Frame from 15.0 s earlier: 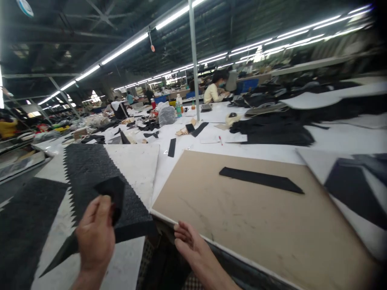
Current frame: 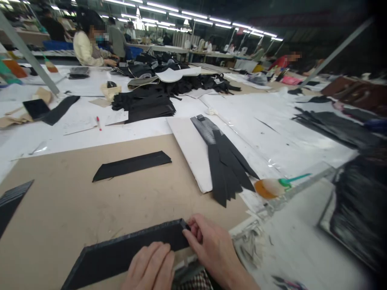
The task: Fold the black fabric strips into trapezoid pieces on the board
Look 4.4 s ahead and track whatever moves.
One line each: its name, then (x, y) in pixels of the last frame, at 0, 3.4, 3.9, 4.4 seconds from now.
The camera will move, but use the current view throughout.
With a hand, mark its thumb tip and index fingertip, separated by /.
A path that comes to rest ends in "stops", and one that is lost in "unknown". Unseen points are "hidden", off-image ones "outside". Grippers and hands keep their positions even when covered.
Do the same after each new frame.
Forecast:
black fabric strip with glued edges: (130, 251) (141, 247) (131, 251) (132, 251)
left hand: (167, 261)/(173, 250) outside/(97, 267) (162, 260)/(166, 248) (176, 251)/(181, 240)
right hand: (187, 230)/(189, 231) (155, 269)/(147, 251) (207, 242)/(199, 238) (200, 233)/(200, 239)

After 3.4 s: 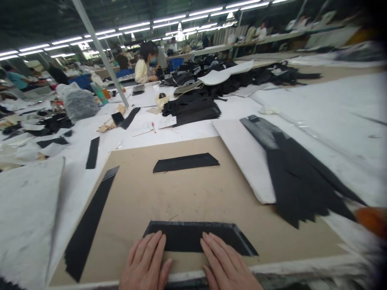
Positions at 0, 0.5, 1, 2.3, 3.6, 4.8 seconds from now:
black fabric strip with glued edges: (195, 238) (188, 237) (187, 238) (182, 237) (181, 240) (195, 239)
left hand: (160, 257)/(161, 240) (217, 257)/(219, 248) (231, 255)/(235, 247) (230, 256)/(235, 246) (223, 254)/(235, 247) (144, 241)/(140, 236)
right hand: (208, 263)/(199, 243) (273, 259)/(260, 252) (259, 248)/(261, 255) (262, 262)/(243, 249) (248, 261)/(244, 231) (164, 258)/(156, 240)

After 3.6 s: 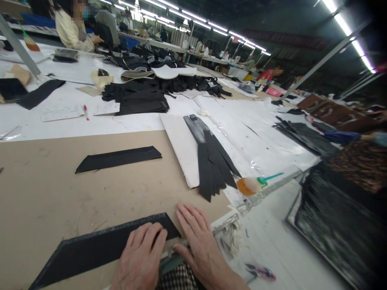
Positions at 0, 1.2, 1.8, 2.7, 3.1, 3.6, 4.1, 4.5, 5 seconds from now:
black fabric strip with glued edges: (108, 248) (127, 239) (128, 238) stops
left hand: (154, 243)/(166, 232) (48, 271)/(42, 267) (47, 261)/(40, 253) (57, 272)/(59, 243) outside/(60, 252) outside/(39, 272) outside/(38, 278) outside/(35, 286) (140, 225)/(141, 223)
right hand: (176, 240)/(175, 214) (79, 281)/(67, 264) (79, 278)/(67, 260) (74, 284)/(69, 259) (79, 281)/(68, 260) (79, 274)/(65, 260) (81, 276)/(65, 261) (81, 280)/(64, 270) (167, 217)/(162, 211)

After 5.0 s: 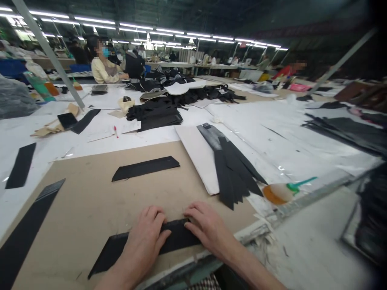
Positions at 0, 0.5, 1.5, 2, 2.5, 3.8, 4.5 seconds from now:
black fabric strip with glued edges: (158, 240) (162, 239) (162, 242) (163, 241) (160, 240) (144, 246) (138, 244)
left hand: (165, 228)/(166, 227) (167, 229)/(170, 220) (165, 236)/(173, 229) (163, 239)/(172, 229) (164, 240)/(173, 229) (131, 248)/(143, 233) (109, 238)/(117, 221)
right hand: (190, 222)/(185, 216) (183, 227)/(183, 221) (188, 232)/(183, 227) (195, 233)/(188, 225) (198, 228)/(186, 217) (164, 245)/(149, 227) (135, 241)/(131, 235)

